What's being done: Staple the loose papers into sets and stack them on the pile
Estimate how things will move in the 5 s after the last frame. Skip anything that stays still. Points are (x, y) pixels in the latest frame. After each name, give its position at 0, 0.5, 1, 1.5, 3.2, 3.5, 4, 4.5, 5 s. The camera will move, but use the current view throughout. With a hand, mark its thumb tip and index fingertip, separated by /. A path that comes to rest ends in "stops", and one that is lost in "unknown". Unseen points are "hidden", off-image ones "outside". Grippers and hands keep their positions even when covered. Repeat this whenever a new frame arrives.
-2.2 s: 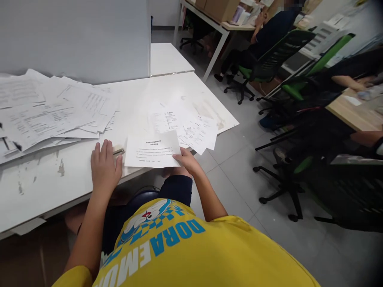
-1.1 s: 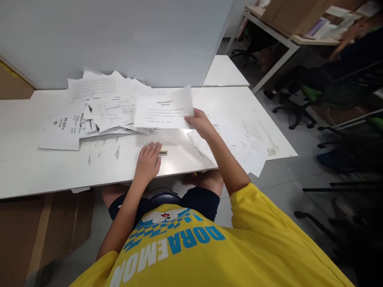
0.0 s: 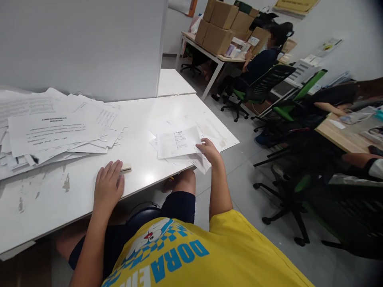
printed form paper set: (178, 142) (158, 171) (162, 169) (159, 170) (53, 120) (68, 121) stops
paper set with scattered small print: (198, 150) (198, 150) (198, 150) (198, 150) (198, 150) (196, 149) (202, 152) (159, 165) (158, 169)
right hand: (195, 145)/(198, 143) (178, 172)/(178, 163) (180, 169)/(180, 163) (177, 170)/(177, 164) (83, 121)/(93, 117) (186, 146)/(193, 138) (206, 146)/(208, 145) (173, 171)/(174, 170) (157, 178)/(158, 175)

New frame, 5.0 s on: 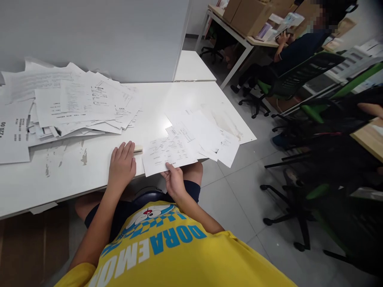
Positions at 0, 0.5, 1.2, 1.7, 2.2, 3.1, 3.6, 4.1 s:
paper set with scattered small print: (169, 153) (166, 153) (163, 154) (121, 90) (72, 94) stops
right hand: (167, 162)/(167, 160) (164, 162)/(165, 160) (160, 163)/(160, 162) (122, 106)/(122, 106) (105, 152)/(104, 128) (214, 122)/(215, 117) (212, 131)/(219, 126) (204, 136)/(208, 136)

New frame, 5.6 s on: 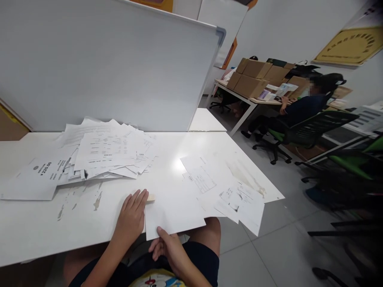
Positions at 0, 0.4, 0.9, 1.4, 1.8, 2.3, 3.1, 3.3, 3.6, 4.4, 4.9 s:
beige stapler: (149, 199) (150, 198) (150, 201) (152, 197) (153, 193) (153, 193) (153, 194) (155, 194) (142, 196) (154, 196) (154, 192)
blank-backed white paper set: (174, 213) (174, 212) (142, 130) (112, 138) stops
paper set with printed table: (203, 178) (203, 178) (203, 178) (203, 178) (203, 178) (203, 178) (179, 194) (176, 196) (175, 197) (183, 199) (177, 199)
right hand: (159, 225)/(151, 231) (158, 223)/(152, 233) (115, 143)/(111, 157) (129, 208)/(126, 186) (226, 183)/(234, 178) (214, 173)/(225, 166) (195, 199)/(195, 189) (190, 201)/(191, 190) (187, 206)/(188, 194) (196, 211)/(196, 200) (191, 210)/(189, 200)

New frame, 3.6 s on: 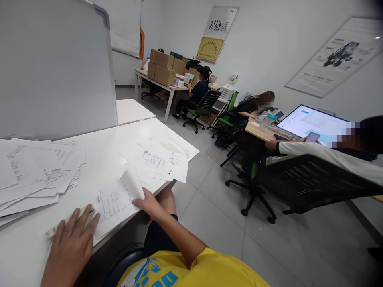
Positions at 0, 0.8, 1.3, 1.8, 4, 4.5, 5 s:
beige stapler: (69, 225) (91, 215) (90, 210) stops
paper set with printed table: (115, 201) (128, 196) (120, 200) (119, 200) (6, 179) stops
torn printed paper set: (153, 159) (153, 159) (153, 159) (153, 159) (153, 159) (159, 159) (165, 154)
left hand: (93, 235)/(100, 214) (88, 234)/(90, 213) (87, 234)/(90, 210) (87, 232)/(90, 207) (89, 229)/(90, 207) (91, 227)/(90, 206) (89, 229)/(88, 206)
right hand: (132, 201)/(133, 189) (144, 200)/(143, 191) (138, 202)/(135, 195) (140, 200)/(135, 194) (122, 151)/(127, 148) (160, 159)/(167, 150) (165, 153)/(168, 148)

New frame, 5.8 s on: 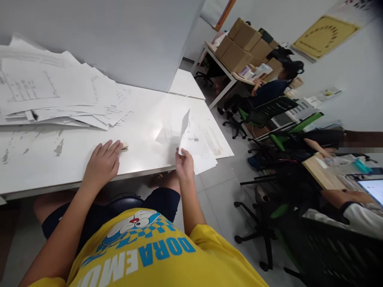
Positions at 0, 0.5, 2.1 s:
torn printed paper set: (184, 132) (151, 151) (46, 86)
right hand: (182, 149)/(184, 149) (157, 166)/(159, 164) (48, 115)/(69, 115)

